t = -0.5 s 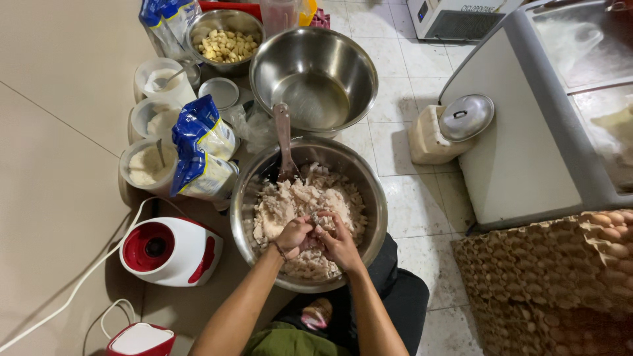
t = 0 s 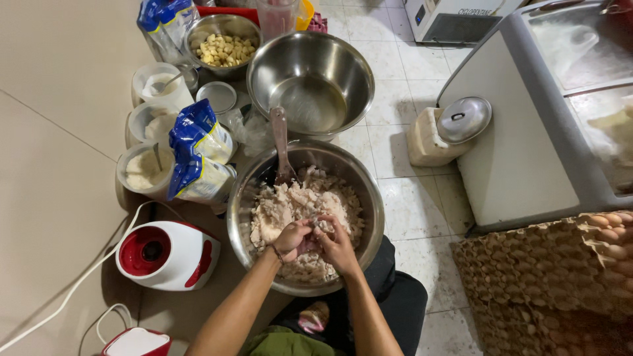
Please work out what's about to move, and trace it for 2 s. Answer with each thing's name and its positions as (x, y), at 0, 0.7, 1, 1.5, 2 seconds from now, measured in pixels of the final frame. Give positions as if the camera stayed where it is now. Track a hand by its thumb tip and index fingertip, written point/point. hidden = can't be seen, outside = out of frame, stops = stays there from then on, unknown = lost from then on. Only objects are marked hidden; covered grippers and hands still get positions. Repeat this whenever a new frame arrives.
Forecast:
lump of pale minced meat: (321, 226) (320, 221) (317, 223) (329, 214) (332, 214)
left hand: (317, 230)/(322, 228) (315, 210)/(319, 220) (305, 209)/(313, 232) (339, 232)/(331, 211) (322, 221)/(320, 208)
right hand: (316, 229)/(318, 218) (321, 226)/(324, 208) (318, 234)/(324, 207) (326, 229)/(341, 202) (334, 228)/(347, 205)

